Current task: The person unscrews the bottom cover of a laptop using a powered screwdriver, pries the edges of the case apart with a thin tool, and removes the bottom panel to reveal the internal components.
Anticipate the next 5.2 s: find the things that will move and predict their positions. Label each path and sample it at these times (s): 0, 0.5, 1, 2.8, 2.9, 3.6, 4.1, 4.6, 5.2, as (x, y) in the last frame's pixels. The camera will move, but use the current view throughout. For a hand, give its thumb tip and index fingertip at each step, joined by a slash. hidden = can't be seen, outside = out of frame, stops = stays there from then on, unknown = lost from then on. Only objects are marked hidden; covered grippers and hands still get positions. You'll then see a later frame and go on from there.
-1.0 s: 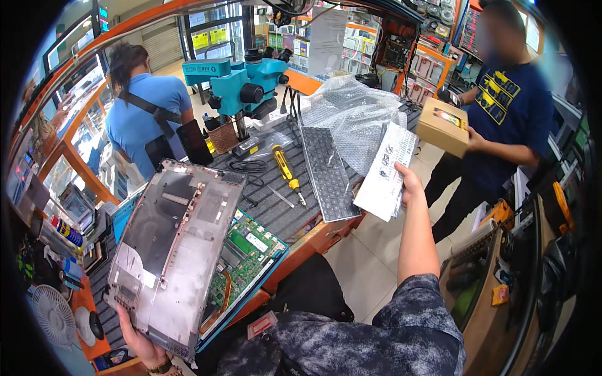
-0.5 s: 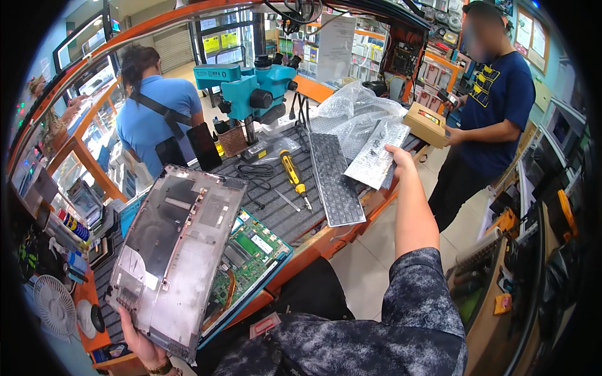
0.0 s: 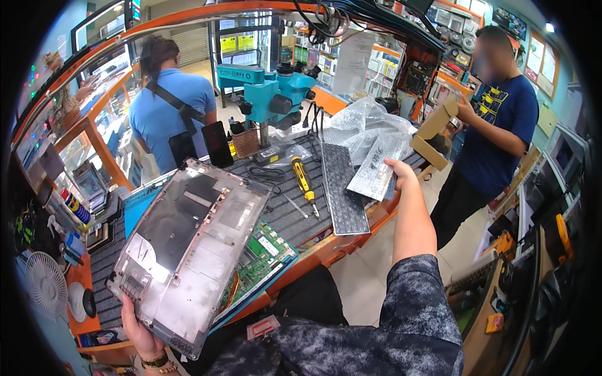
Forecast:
laptop bottom cover: (190, 252) (191, 252) (208, 252) (382, 187) (381, 175) (398, 167) stops
replacement keyboards in clear plastic sleeves: (379, 165) (399, 128) (391, 99) (538, 316) (543, 297) (501, 274) (437, 266) (429, 255) (383, 221)
bubble wrap sheet: (365, 127) (355, 125) (357, 120) (470, 295) (457, 305) (469, 326) (441, 347) (430, 344) (485, 360)
left hand: (124, 298)/(135, 278) (128, 298)/(140, 281) (140, 291)/(157, 286) (371, 185)/(376, 193) (378, 177)/(381, 182) (477, 216)/(472, 232) (453, 249)/(450, 238) (427, 217)/(437, 220) (371, 174)/(390, 177)
right hand: (385, 160)/(381, 163) (407, 125)/(402, 122) (402, 96)/(395, 90) unknown

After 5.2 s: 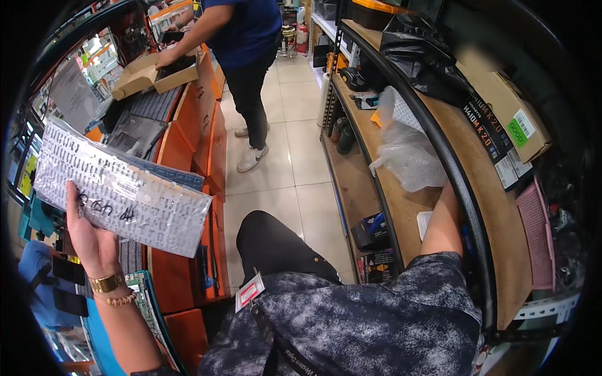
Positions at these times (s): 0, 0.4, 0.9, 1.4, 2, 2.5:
replacement keyboards in clear plastic sleeves: (122, 190) (106, 206) (94, 217) (76, 249) (107, 324) outside
bubble wrap sheet: (410, 150) (419, 153) (397, 147) hidden hidden hidden
left hand: (76, 184)/(92, 164) (69, 206)/(80, 182) (64, 217)/(70, 192) (44, 257)/(45, 243) unknown
right hand: (443, 168)/(441, 170) (456, 169)/(458, 172) (268, 149)/(256, 148) (143, 220)/(128, 223) (142, 250)/(134, 256) (142, 292)/(146, 299)

